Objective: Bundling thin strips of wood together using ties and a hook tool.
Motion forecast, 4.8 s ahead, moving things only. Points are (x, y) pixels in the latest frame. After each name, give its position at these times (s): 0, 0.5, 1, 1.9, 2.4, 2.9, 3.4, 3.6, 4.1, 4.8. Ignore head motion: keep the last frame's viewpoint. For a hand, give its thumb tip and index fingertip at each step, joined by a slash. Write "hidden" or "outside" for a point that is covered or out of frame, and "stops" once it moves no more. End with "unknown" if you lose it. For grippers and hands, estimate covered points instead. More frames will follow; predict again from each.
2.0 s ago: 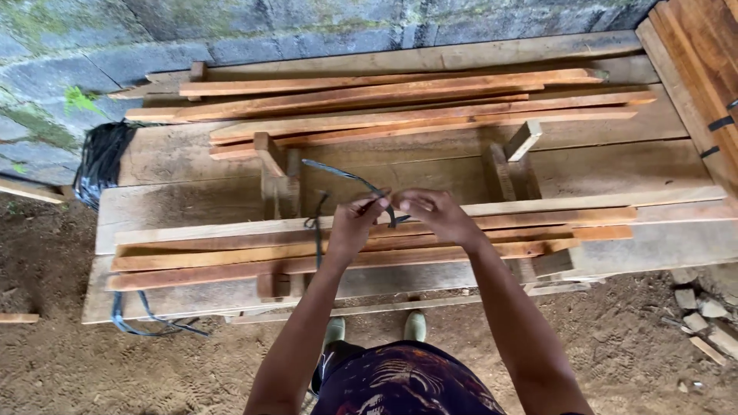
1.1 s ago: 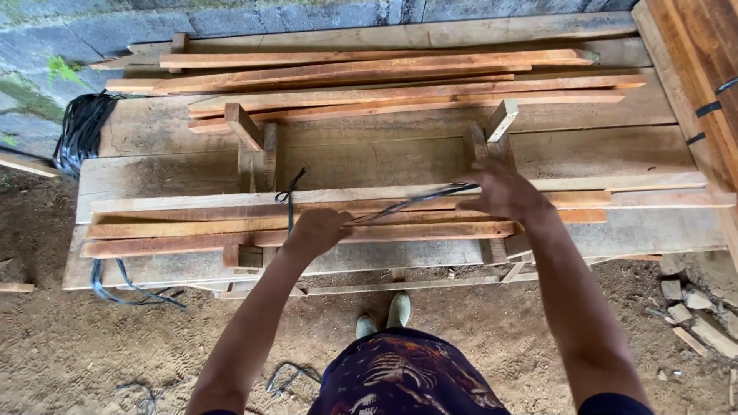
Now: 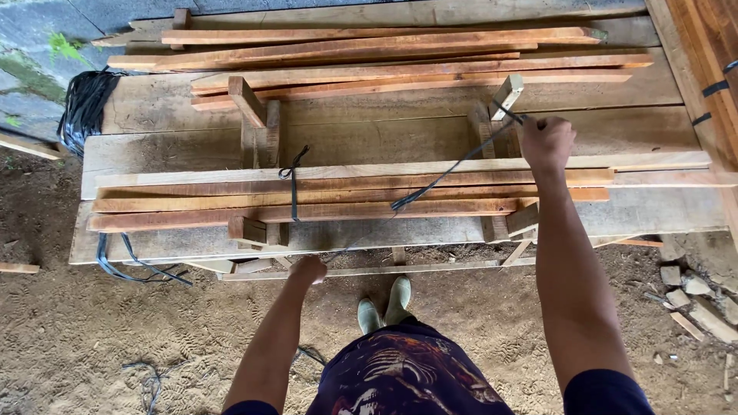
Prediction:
dark plastic tie strip: (455, 167) (443, 119) (447, 148) (451, 118) (550, 67) (417, 164) (396, 200) (398, 209) (403, 215) (397, 211)
left hand: (320, 271)/(315, 272) (381, 209)/(371, 208) (400, 178)/(384, 158) (422, 141)/(430, 142) (387, 159)/(391, 164) (399, 174)/(399, 177) (384, 227)/(385, 228) (385, 250)/(385, 251) (377, 304)/(368, 301) (402, 225)/(402, 228)
right hand: (531, 125)/(528, 140) (468, 115)/(470, 126) (473, 128)/(475, 134) (468, 117)/(464, 106) (595, 10)/(599, 11) (415, 178)/(409, 160) (391, 227)/(391, 219) (393, 235)/(393, 229) (404, 253)/(401, 245) (418, 246)/(400, 235)

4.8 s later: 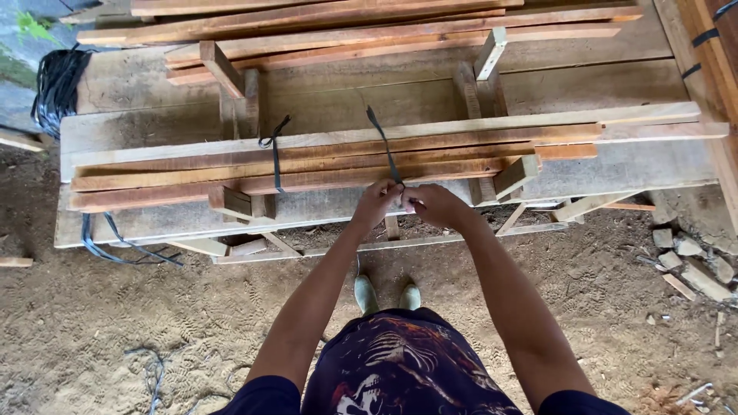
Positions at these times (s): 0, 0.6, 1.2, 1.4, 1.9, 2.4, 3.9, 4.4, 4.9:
dark plastic tie strip: (394, 173) (388, 135) (433, 100) (431, 98) (432, 106) (432, 105) (437, 129) (438, 178) (446, 140)
left hand: (400, 188)/(400, 192) (388, 135)/(385, 138) (438, 149)/(418, 124) (442, 157)/(419, 130) (434, 185)/(428, 131) (434, 188)/(428, 144) (426, 199)/(429, 199) (432, 202)/(440, 198) (425, 197)/(442, 187)
right hand: (417, 207)/(398, 197) (488, 119)/(484, 112) (440, 107)/(444, 112) (435, 105)/(441, 123) (433, 114)/(439, 132) (435, 115)/(440, 109) (431, 132)/(428, 133) (444, 131)/(442, 130) (457, 165)/(451, 159)

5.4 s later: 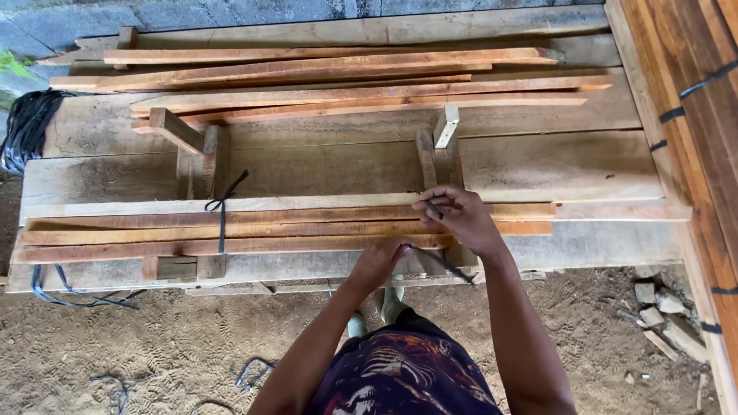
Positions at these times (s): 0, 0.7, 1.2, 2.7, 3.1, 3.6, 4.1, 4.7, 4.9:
dark plastic tie strip: (424, 226) (410, 203) (407, 209) (412, 215) (419, 210) (411, 202) (414, 200) (409, 215) (406, 214)
left hand: (408, 249)/(412, 244) (413, 192)/(408, 191) (406, 192)/(405, 190) (405, 195)/(407, 195) (410, 187)/(410, 188) (394, 179)/(402, 184) (393, 180)/(397, 187) (400, 188)/(412, 200) (396, 194)/(407, 207)
right hand: (430, 208)/(422, 198) (420, 169)/(417, 168) (416, 178)/(416, 175) (420, 194)/(413, 186) (421, 192)/(419, 189) (431, 183)/(429, 177) (431, 177)/(437, 187) (414, 150)/(413, 155) (408, 146)/(405, 157)

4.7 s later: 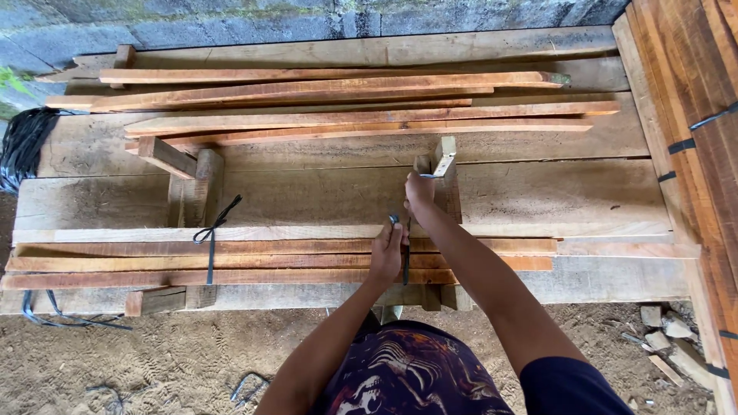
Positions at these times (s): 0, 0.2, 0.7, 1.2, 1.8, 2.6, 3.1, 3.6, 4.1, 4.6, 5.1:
left hand: (396, 221)/(408, 233) (392, 228)/(403, 241) (388, 216)/(394, 237) (394, 220)/(403, 238) (393, 212)/(409, 223) (398, 231)/(408, 245) (398, 222)/(404, 240) (395, 225)/(396, 243) (396, 225)/(399, 242) (397, 207)/(397, 224) (393, 204)/(398, 218)
right hand: (414, 173)/(413, 178) (408, 170)/(405, 179) (386, 181)/(391, 199) (385, 192)/(389, 204) (404, 171)/(401, 186) (384, 188)/(388, 201) (388, 181)/(394, 193) (378, 187)/(388, 201) (380, 185)/(386, 198) (435, 212)/(433, 227) (424, 255)/(407, 229)

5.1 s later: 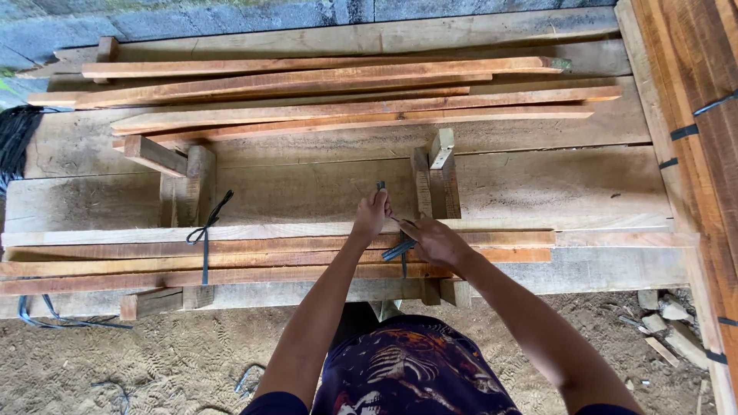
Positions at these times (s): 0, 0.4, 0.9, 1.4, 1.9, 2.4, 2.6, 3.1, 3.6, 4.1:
dark plastic tie strip: (401, 240) (401, 239) (400, 235) (400, 222) (400, 221) (402, 229) stops
left hand: (384, 189)/(390, 204) (388, 217)/(385, 219) (390, 204)/(395, 214) (396, 210)/(396, 206) (402, 211)/(400, 210) (404, 214)/(400, 210) (401, 225)/(397, 216) (392, 218)/(379, 217) (398, 222)/(386, 217) (400, 222)/(395, 214)
right hand: (417, 240)/(399, 215) (417, 238)/(402, 220) (431, 231)/(408, 225) (411, 206)/(407, 186) (400, 204)/(401, 189) (403, 226)/(401, 211) (405, 221)/(402, 212) (400, 220)/(402, 220) (401, 208)/(409, 221) (401, 207)/(403, 218)

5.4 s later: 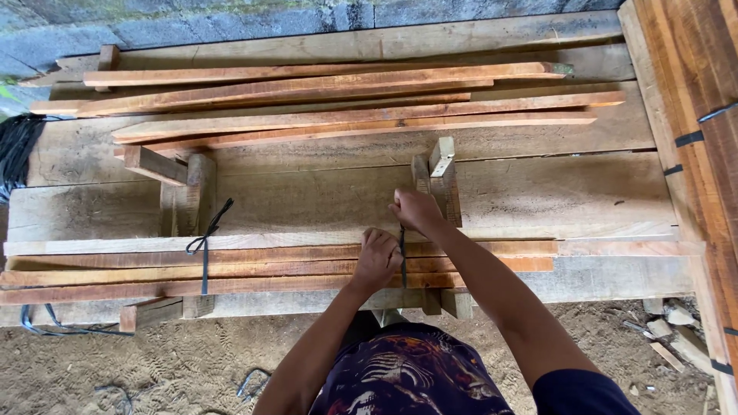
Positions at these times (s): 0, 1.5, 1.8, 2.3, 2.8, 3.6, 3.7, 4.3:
dark plastic tie strip: (402, 242) hidden (382, 274) (382, 274) (382, 274) (384, 248) (385, 241) (361, 271)
bundle of thin wood strips: (294, 264) (294, 264) (294, 264) (294, 264) (294, 264) (289, 246) (291, 240) (286, 230)
left hand: (399, 243)/(396, 256) (325, 253)/(320, 224) (291, 252)/(285, 225) (266, 263)/(262, 234) (236, 272)/(243, 245) (226, 260)/(248, 229) (227, 255)/(253, 220) (219, 240)/(237, 217)
right hand: (392, 205)/(402, 206) (376, 228)/(383, 213) (292, 271)/(311, 235) (331, 272)/(343, 231) (400, 280)/(391, 235) (411, 263)/(395, 220) (414, 261)/(396, 214) (403, 247)/(406, 214)

